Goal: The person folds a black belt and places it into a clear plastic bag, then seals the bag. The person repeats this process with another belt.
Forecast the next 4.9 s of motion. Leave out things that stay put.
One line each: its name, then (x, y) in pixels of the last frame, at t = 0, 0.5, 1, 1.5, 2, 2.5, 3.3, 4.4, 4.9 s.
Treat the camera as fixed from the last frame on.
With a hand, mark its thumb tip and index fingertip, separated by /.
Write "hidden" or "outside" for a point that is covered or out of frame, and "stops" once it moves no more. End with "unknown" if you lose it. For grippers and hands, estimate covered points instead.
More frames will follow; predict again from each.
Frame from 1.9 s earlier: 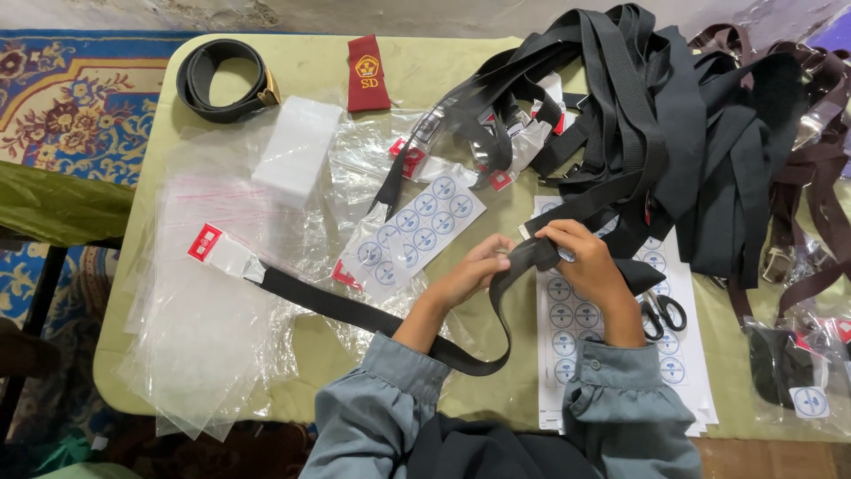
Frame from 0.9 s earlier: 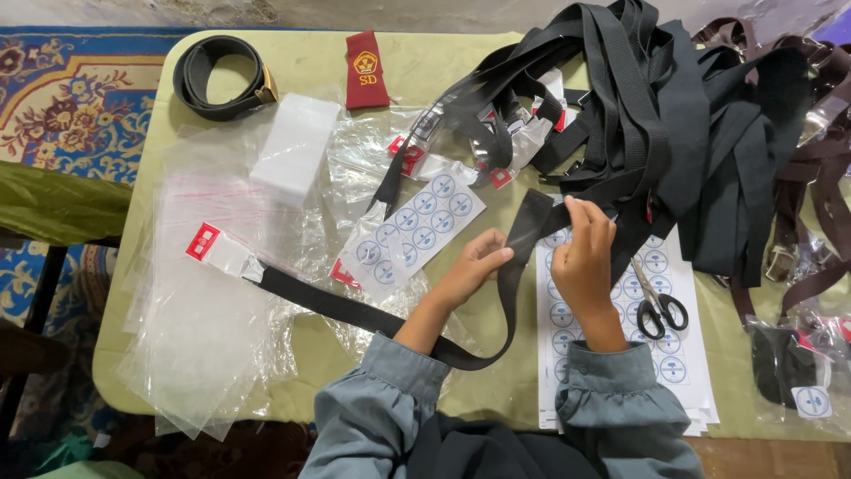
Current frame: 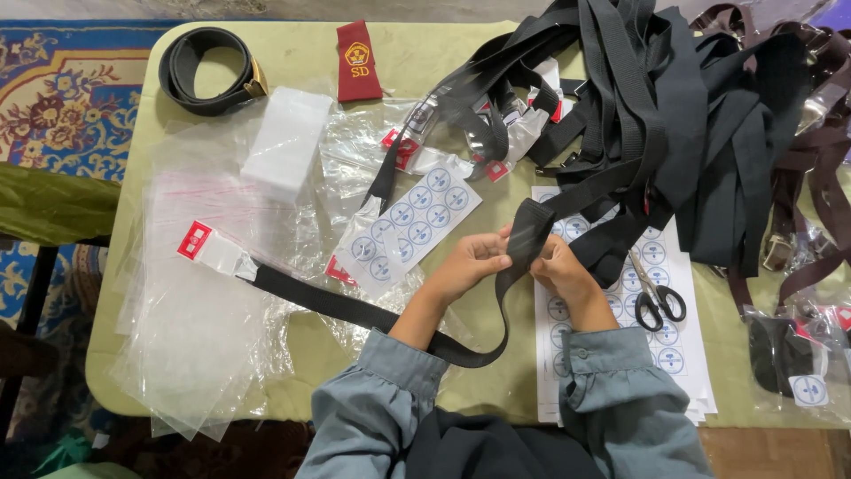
black belt with red and white tag: (459, 354) (459, 355) (458, 355) (456, 354) (449, 347) (451, 336) stops
left hand: (515, 256)/(520, 250) (517, 258)/(520, 253) (527, 263)/(531, 255) (510, 235)/(513, 286) (516, 270)/(529, 269) (524, 260)/(510, 277) (518, 272)/(524, 272) (512, 262)/(527, 263) (513, 262)/(527, 263)
right hand: (536, 262)/(502, 238) (522, 271)/(503, 244) (520, 282)/(504, 248) (519, 292)/(506, 261) (543, 285)/(542, 261) (546, 279)/(539, 243) (545, 285)/(538, 228) (555, 268)/(544, 245) (535, 275)/(537, 249)

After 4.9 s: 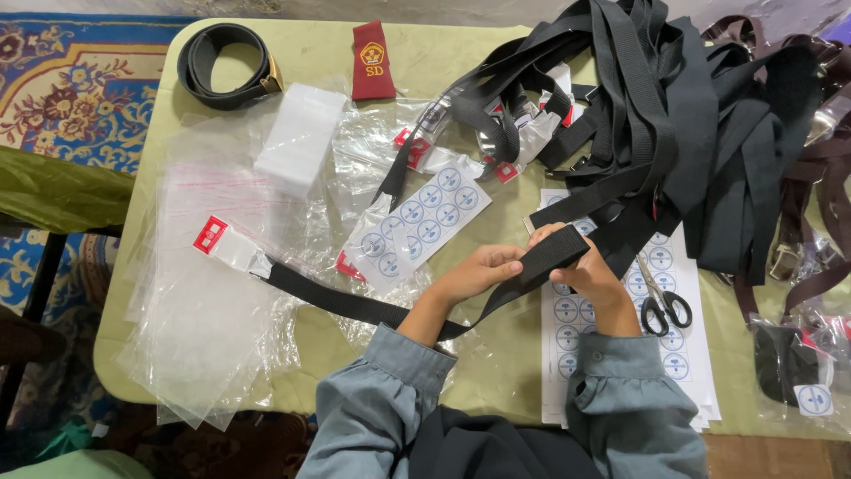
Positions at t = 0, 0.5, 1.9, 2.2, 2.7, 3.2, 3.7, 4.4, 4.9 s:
right hand: (546, 276)/(547, 250) (537, 273)/(533, 232) (554, 232)/(543, 231) (550, 236)/(539, 228) (565, 267)/(543, 220) (572, 239)/(554, 237) (565, 243)/(550, 245) (580, 260)/(546, 231) (604, 256)/(561, 212)

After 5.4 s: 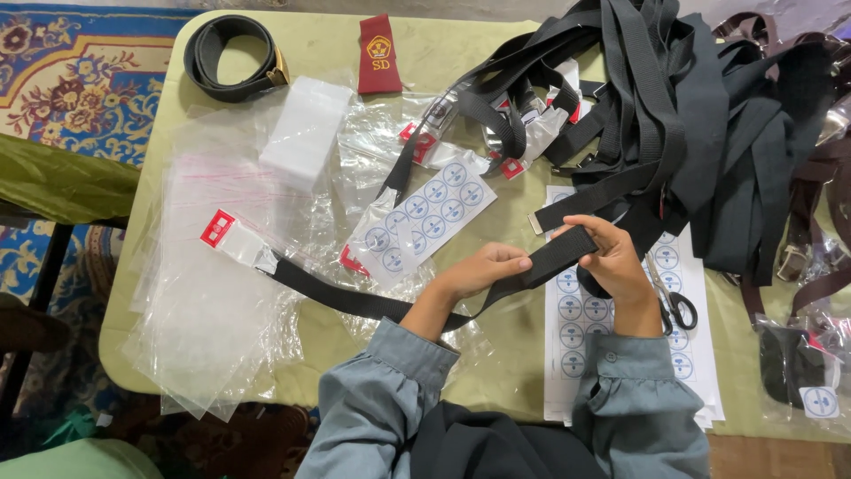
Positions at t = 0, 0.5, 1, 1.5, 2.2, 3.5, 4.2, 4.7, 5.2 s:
black belt with red and white tag: (459, 319) (464, 316) (463, 300) (470, 274) (488, 250) (486, 248) (490, 245) (495, 240) (501, 247)
left hand: (531, 261)/(539, 272) (533, 260)/(530, 245) (529, 267)/(518, 236) (508, 257)/(504, 264) (515, 256)/(501, 245) (500, 258)/(495, 238) (500, 255)/(496, 236) (501, 246)/(486, 235) (503, 247)/(496, 236)
right hand: (579, 261)/(565, 217) (535, 288)/(522, 244) (524, 283)/(526, 254) (528, 262)/(528, 237) (540, 244)/(535, 221) (534, 237)/(519, 216) (518, 245)/(515, 224) (522, 249)/(520, 239) (530, 257)/(517, 232)

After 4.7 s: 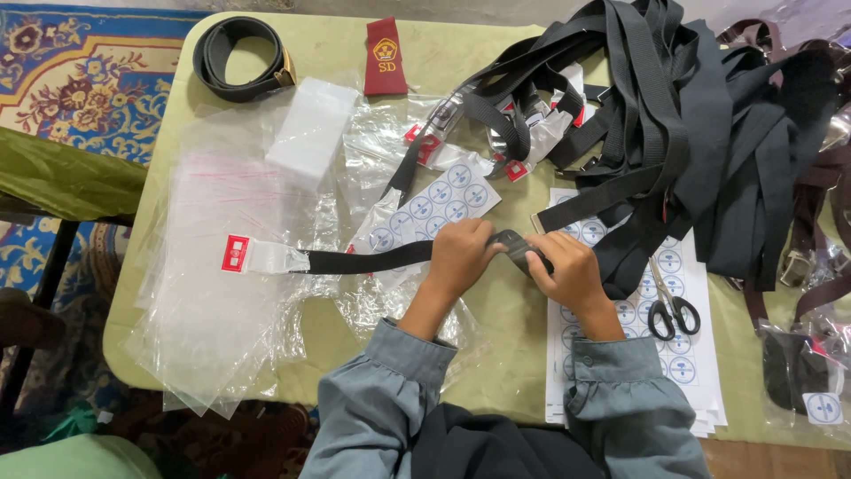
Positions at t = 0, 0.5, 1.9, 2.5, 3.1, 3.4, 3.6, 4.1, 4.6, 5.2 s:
black belt with red and white tag: (497, 241) (503, 248) (499, 254) (499, 245) (497, 240) (494, 240) (491, 240) (493, 240) (497, 239) (503, 258)
left hand: (503, 247)/(488, 235) (505, 248)/(498, 237) (516, 281)/(497, 248) (506, 258)/(485, 238) (499, 249)/(483, 230) (499, 252)/(484, 232) (496, 253)/(483, 233) (498, 254)/(470, 228) (499, 243)/(478, 235) (494, 242)/(488, 237)
right hand: (525, 250)/(523, 240) (532, 258)/(519, 233) (516, 250)/(526, 237) (522, 239)/(540, 234) (526, 240)/(538, 238) (513, 250)/(511, 217) (510, 252)/(505, 227) (516, 247)/(512, 232) (524, 251)/(525, 246) (525, 258)/(518, 243)

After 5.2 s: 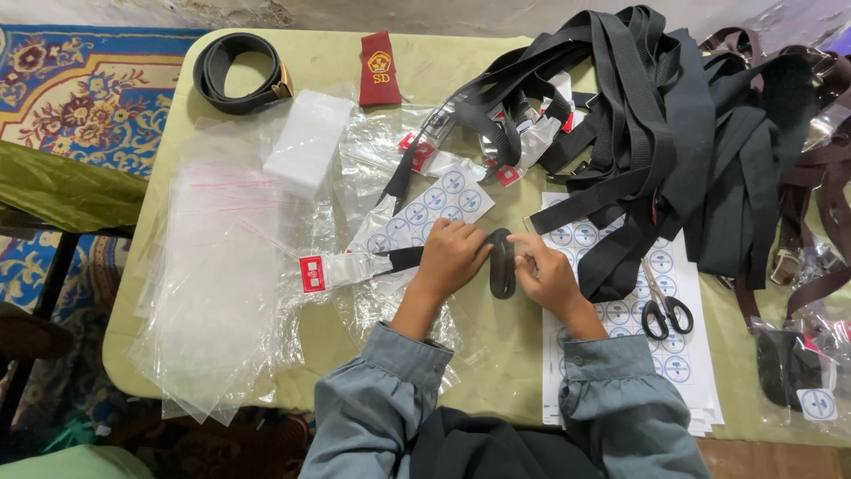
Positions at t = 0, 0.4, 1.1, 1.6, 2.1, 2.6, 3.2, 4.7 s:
black belt with red and white tag: (499, 259) (500, 260) (497, 263) (487, 257) (486, 249) (487, 244) (505, 232) (497, 253)
left hand: (490, 244)/(484, 240) (490, 244)/(488, 239) (491, 242)/(483, 238) (483, 248)/(470, 251) (480, 264)/(456, 249) (471, 249)/(443, 234) (453, 253)/(444, 246) (487, 286)/(493, 256)
right hand: (521, 259)/(513, 244) (514, 258)/(509, 229) (510, 265)/(503, 245) (505, 262)/(509, 247) (508, 258)/(517, 251) (508, 259)/(518, 238) (523, 251)/(533, 244) (501, 296)/(503, 263)

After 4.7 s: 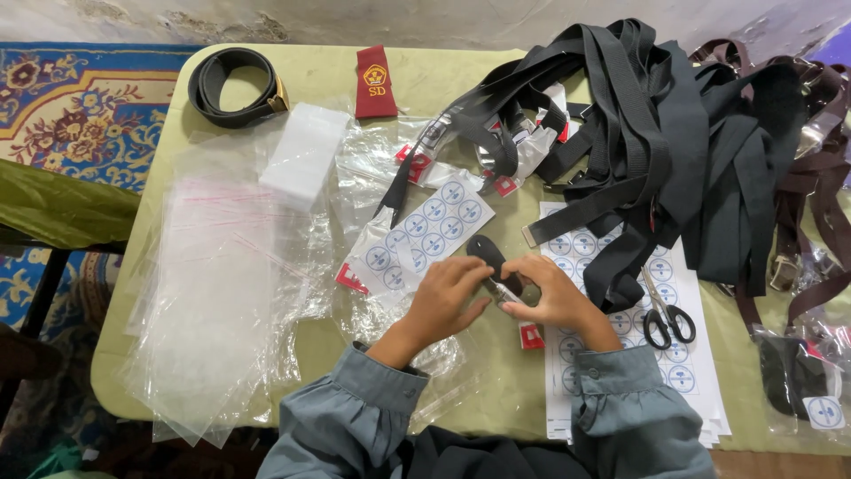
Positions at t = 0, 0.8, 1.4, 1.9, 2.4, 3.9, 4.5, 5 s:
black belt with red and white tag: (495, 266) (490, 282) (490, 276) (485, 266) (488, 278) (487, 262) (512, 237) (513, 236)
left hand: (486, 300)/(491, 269) (486, 300)/(471, 284) (485, 299)/(476, 287) (482, 290)/(471, 281) (487, 301)/(473, 290) (451, 297)/(458, 248) (448, 270)/(438, 262) (479, 312)/(479, 264)
right hand: (500, 309)/(501, 276) (529, 329)/(506, 268) (523, 278)/(537, 246) (512, 272)/(510, 244) (485, 305)/(485, 260) (494, 280)/(508, 268) (510, 258)/(532, 248) (513, 257)/(532, 247)

